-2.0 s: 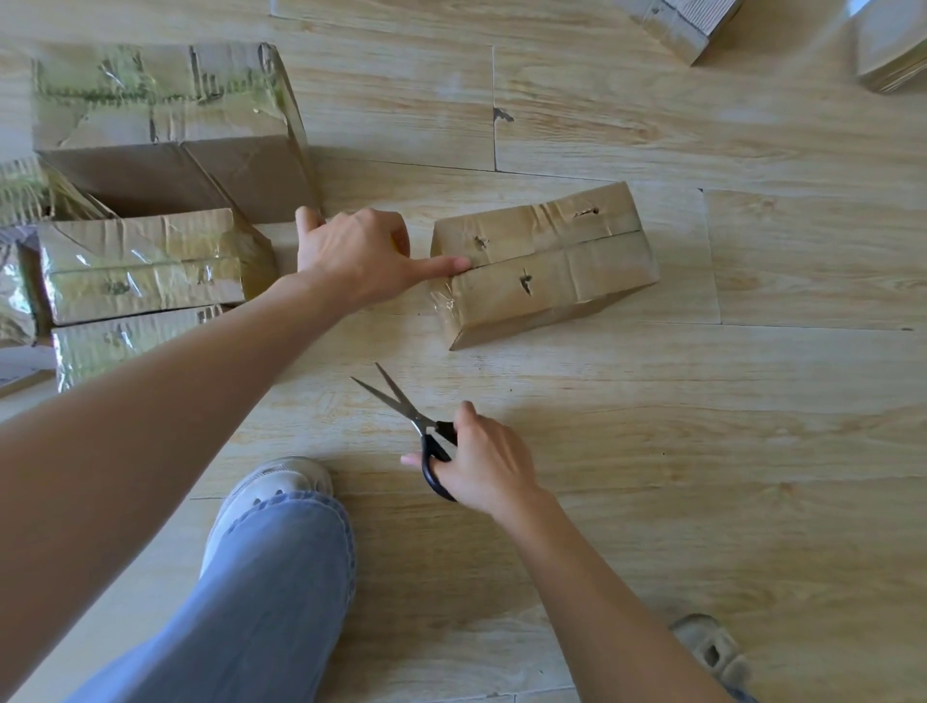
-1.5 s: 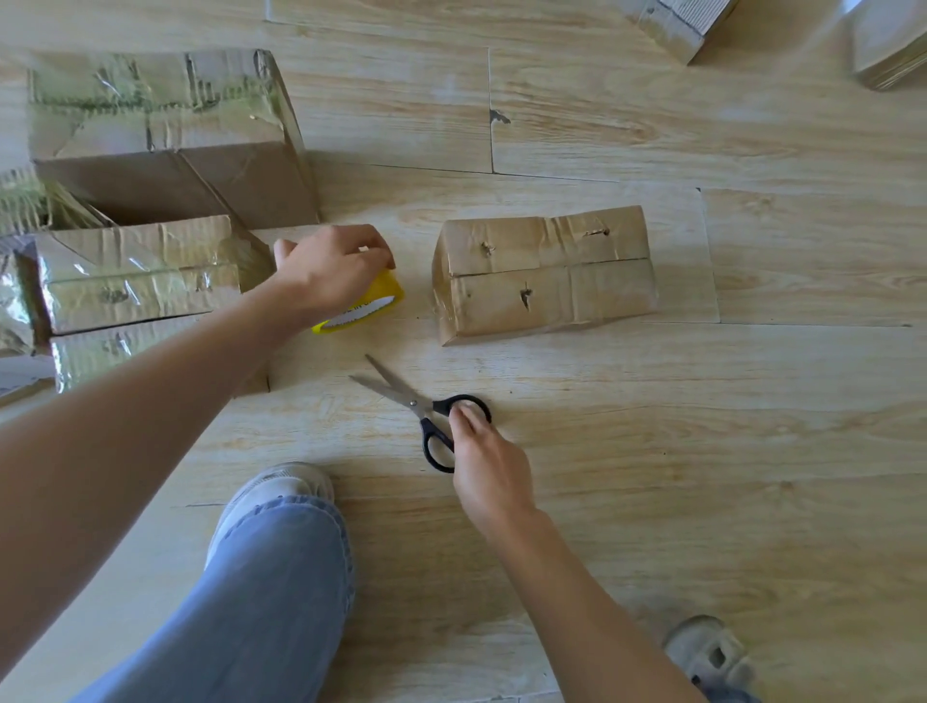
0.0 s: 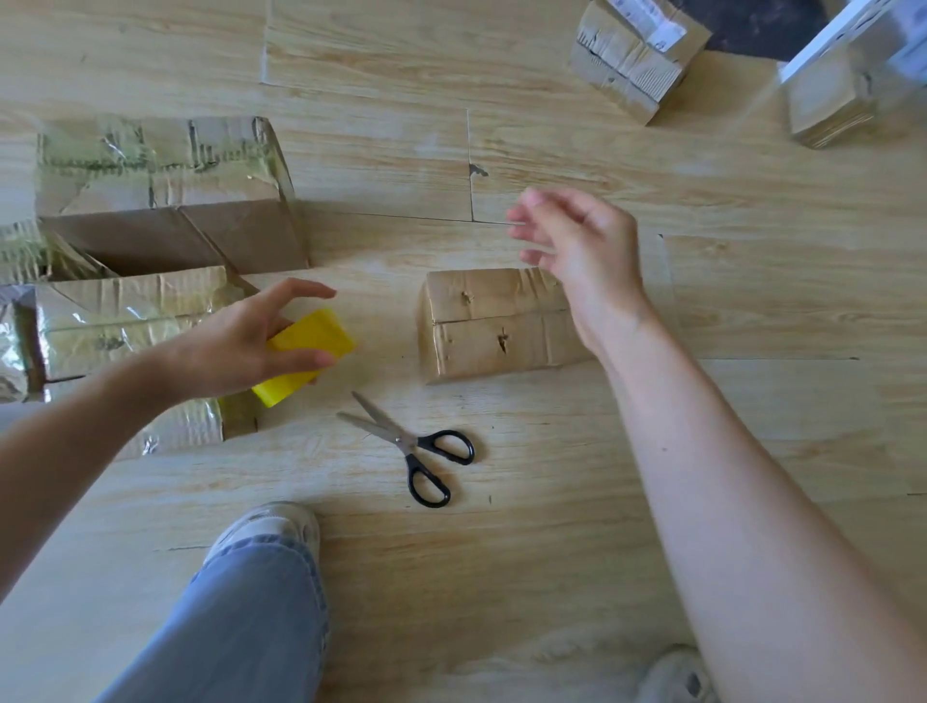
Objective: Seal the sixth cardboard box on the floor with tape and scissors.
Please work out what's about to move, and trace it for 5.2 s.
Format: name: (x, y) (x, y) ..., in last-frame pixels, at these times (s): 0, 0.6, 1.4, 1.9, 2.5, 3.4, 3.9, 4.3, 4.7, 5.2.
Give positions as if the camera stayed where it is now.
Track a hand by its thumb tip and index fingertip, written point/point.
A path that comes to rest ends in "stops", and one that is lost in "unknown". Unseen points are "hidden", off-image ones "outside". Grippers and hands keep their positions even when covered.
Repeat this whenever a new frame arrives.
yellow tape roll: (303, 355) (371, 300) (332, 333) (347, 325) (350, 320) (361, 338) (361, 341) (362, 343) (351, 347) (359, 346)
black-handled scissors: (410, 444) (410, 444) (410, 444) (410, 444) (410, 444) (410, 444) (409, 443) (410, 444) (433, 466) (424, 392)
left hand: (332, 361)/(344, 288) (384, 347)/(388, 306) (388, 304)/(319, 325) (394, 295)/(343, 312) (392, 288)/(338, 308) (407, 305)/(390, 302) (409, 309)/(411, 301) (403, 313)/(404, 307) (395, 311)/(396, 308) (408, 317)/(401, 311)
right hand: (527, 199)/(519, 202) (427, 270)/(410, 283) (526, 259)/(525, 258) (618, 287)/(612, 287) (616, 276)/(612, 277) (545, 311)/(573, 276) (414, 483)/(432, 456) (435, 469)/(440, 438) (398, 502)/(447, 486) (393, 396)/(424, 433)

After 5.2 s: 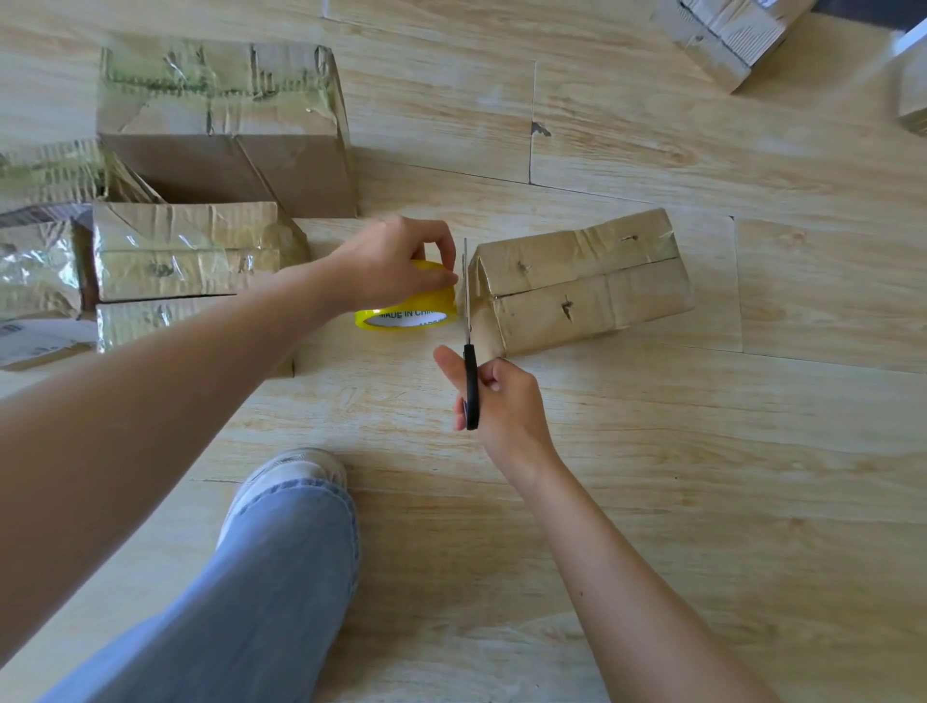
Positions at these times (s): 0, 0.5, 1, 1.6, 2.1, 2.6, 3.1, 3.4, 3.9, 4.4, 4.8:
small brown cardboard box: (581, 283) (581, 283) (581, 283) (587, 262) (615, 297) (628, 303) (637, 306) (632, 303) (657, 315) (636, 294) (647, 301)
yellow tape roll: (407, 297) (405, 287) (388, 303) (396, 318) stops
black-handled scissors: (469, 352) (462, 363) (471, 379) (476, 378) (466, 396) (472, 396) (511, 413) (522, 427) (575, 438) stops
left hand: (458, 275)/(451, 267) (439, 270)/(435, 261) (424, 329)/(446, 275) (490, 295)/(514, 253) (511, 269)/(543, 243) (521, 232)/(507, 215) (531, 264)/(507, 202) (529, 254)/(470, 201) (541, 247)/(515, 189) (568, 315)/(576, 270) (581, 287)/(592, 225)
right hand: (439, 352)/(463, 396) (424, 367)/(462, 409) (428, 396)/(474, 414) (428, 411)/(483, 410) (421, 425)/(468, 423) (456, 430)/(485, 399) (490, 442)/(512, 424) (502, 459)/(524, 444) (578, 384)/(586, 370) (601, 278)/(622, 236) (585, 281)/(607, 232)

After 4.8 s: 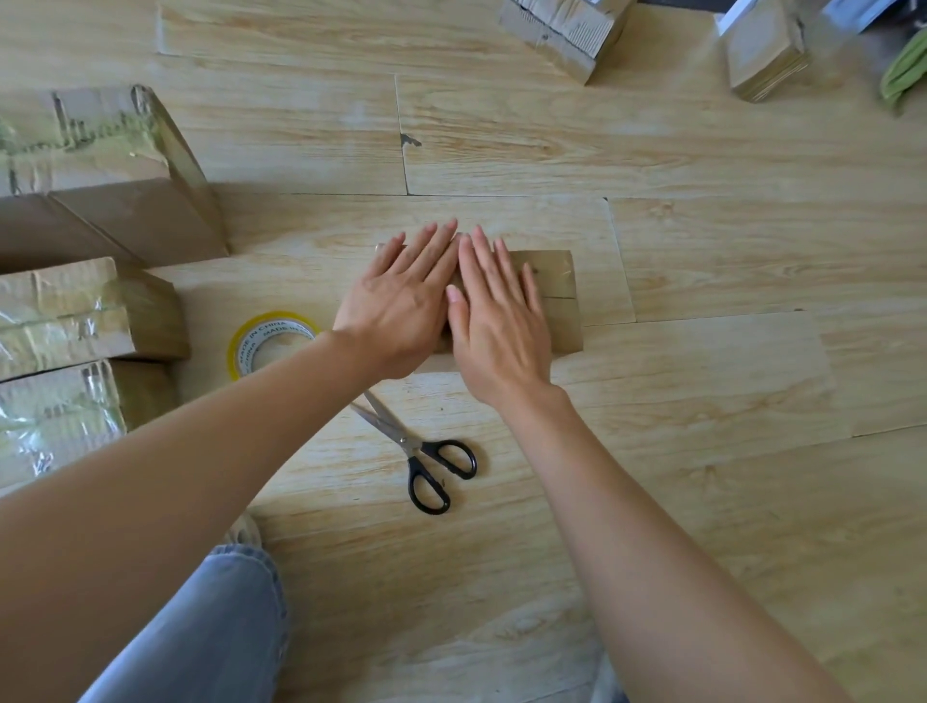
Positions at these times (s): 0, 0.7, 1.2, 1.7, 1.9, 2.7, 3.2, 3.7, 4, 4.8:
small brown cardboard box: (478, 302) (486, 310) (475, 308) (443, 319) stops
yellow tape roll: (275, 351) (275, 351) (275, 351) (276, 353) (280, 360) (302, 285) (314, 290) (321, 266) (323, 257) (341, 278)
left hand: (453, 291)/(456, 229) (425, 274)/(399, 220) (387, 256)/(364, 234) (311, 378)/(306, 377) (313, 393)/(303, 384) (332, 322)/(280, 332) (357, 323)/(310, 337) (357, 308)/(310, 338) (357, 316)/(358, 314) (368, 338)/(363, 337)
right hand: (456, 285)/(471, 234) (504, 293)/(547, 244) (519, 293)/(574, 259) (356, 399)/(358, 390) (354, 396)/(344, 365) (359, 303)/(353, 261) (396, 283)/(391, 271) (371, 278)/(398, 252) (363, 278)/(354, 274) (377, 346)/(364, 288)

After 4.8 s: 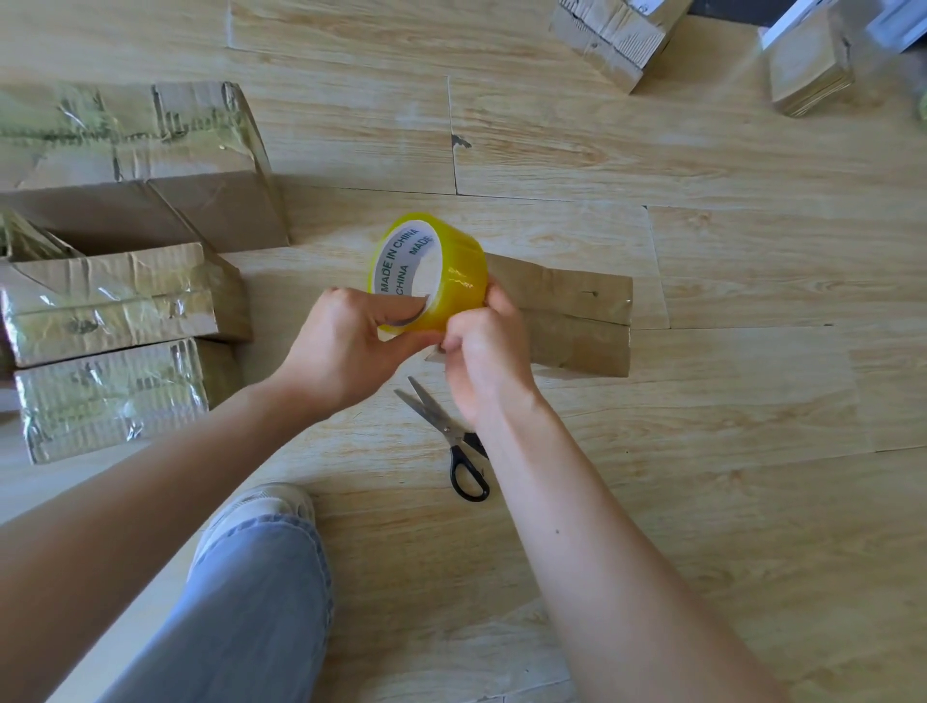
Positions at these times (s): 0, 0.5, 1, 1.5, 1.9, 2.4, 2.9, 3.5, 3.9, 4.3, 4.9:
yellow tape roll: (429, 274) (419, 255) (413, 268) (394, 279) (416, 262) (421, 264) (417, 259) (393, 279) (400, 284) (404, 299) (373, 295)
left hand: (439, 331)/(433, 330) (428, 309)/(434, 277) (429, 303)/(394, 323) (422, 317)/(400, 323) (425, 317)/(428, 323) (438, 321)/(417, 331) (429, 305)/(405, 323) (424, 320)/(405, 319) (430, 303)/(407, 307) (420, 300)/(393, 309) (408, 282)/(342, 308)
right hand: (445, 339)/(439, 284) (440, 269)/(420, 240) (430, 273)/(429, 249) (412, 291)/(415, 292) (417, 260)/(414, 249) (433, 329)/(431, 262) (429, 273)/(436, 235) (466, 278)/(461, 297) (466, 269)/(477, 237) (461, 289)/(460, 298) (472, 266)/(480, 265)

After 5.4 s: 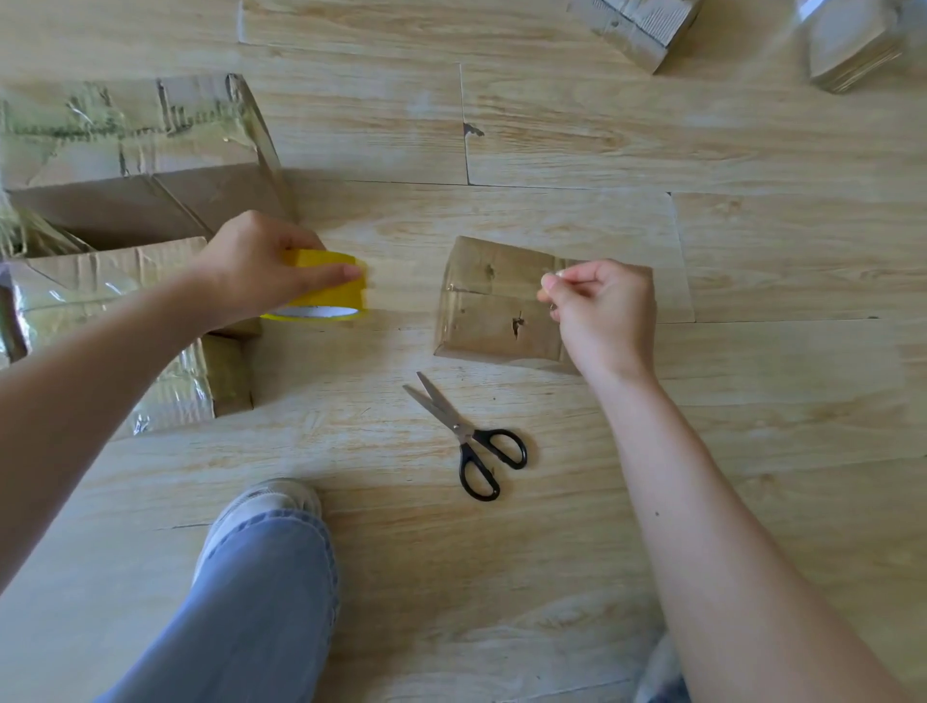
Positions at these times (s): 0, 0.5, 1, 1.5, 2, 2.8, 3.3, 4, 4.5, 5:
small brown cardboard box: (539, 304) (531, 300) (531, 291) (530, 303) (444, 242) (518, 255) (565, 271) (561, 260) (478, 238) (495, 310)
yellow tape roll: (314, 286) (329, 277) (335, 289) (334, 294) (356, 230) (322, 229) (374, 262) (401, 280) (319, 201) (271, 235)
left hand: (362, 270)/(316, 290) (372, 252)/(342, 256) (382, 273)/(351, 279) (387, 279)/(352, 286) (369, 216)/(321, 229) (395, 207)/(377, 207) (439, 244)/(420, 243) (471, 270)/(434, 274) (388, 214)/(305, 209) (343, 227)/(291, 220)
right hand: (549, 275)/(553, 276) (547, 267)/(558, 252) (473, 305)/(498, 237) (428, 372)/(461, 218) (475, 297)/(547, 153) (552, 353)/(602, 191) (586, 363)/(626, 201) (493, 347)/(472, 185) (491, 341)/(560, 189) (540, 392)/(596, 255)

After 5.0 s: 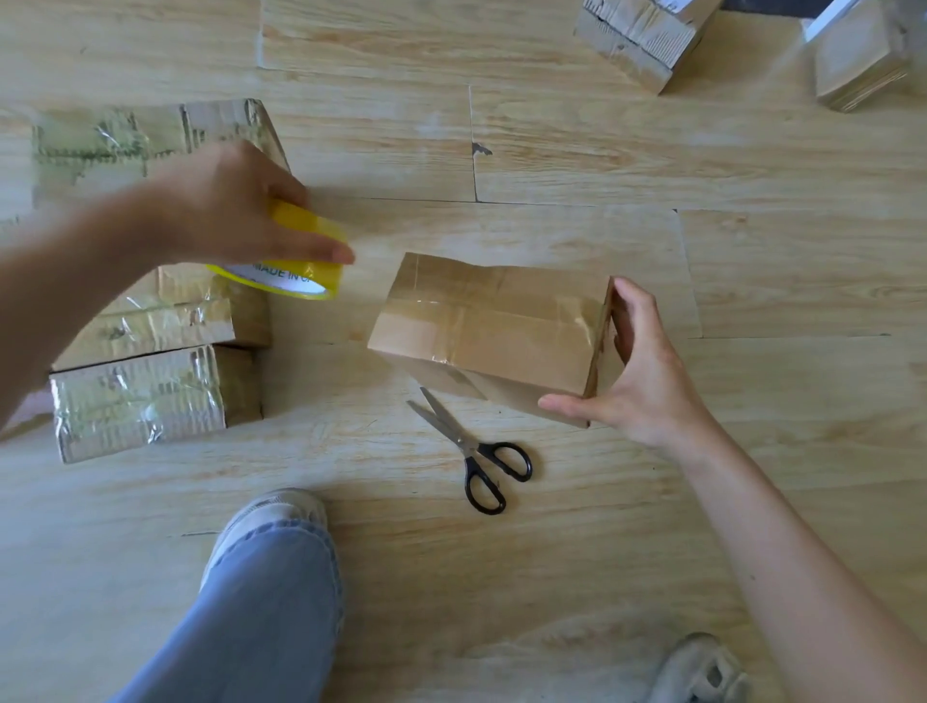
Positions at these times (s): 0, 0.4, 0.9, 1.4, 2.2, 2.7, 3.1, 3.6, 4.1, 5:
small brown cardboard box: (492, 333) (500, 341) (503, 343) (507, 342) (481, 305) (489, 328) (498, 298) (524, 297) (547, 301) (511, 283)
yellow tape roll: (282, 254) (330, 292) (344, 317) (350, 323) (293, 280) (262, 264) (293, 218) (342, 236) (387, 262) (422, 235)
left hand: (351, 247)/(302, 239) (397, 282)/(365, 284) (415, 302)/(385, 305) (423, 315)/(385, 317) (349, 279)/(293, 273) (300, 233)/(289, 229) (344, 191)/(315, 188) (400, 209)/(386, 201) (439, 236)/(419, 239) (455, 210)/(390, 230)
right hand: (542, 409)/(599, 274) (559, 423)/(608, 298) (564, 429)/(602, 304) (409, 406)/(437, 243) (458, 380)/(472, 216) (501, 387)/(543, 230) (526, 368)/(579, 210) (563, 375)/(610, 214) (583, 385)/(637, 230) (505, 345)/(566, 200)

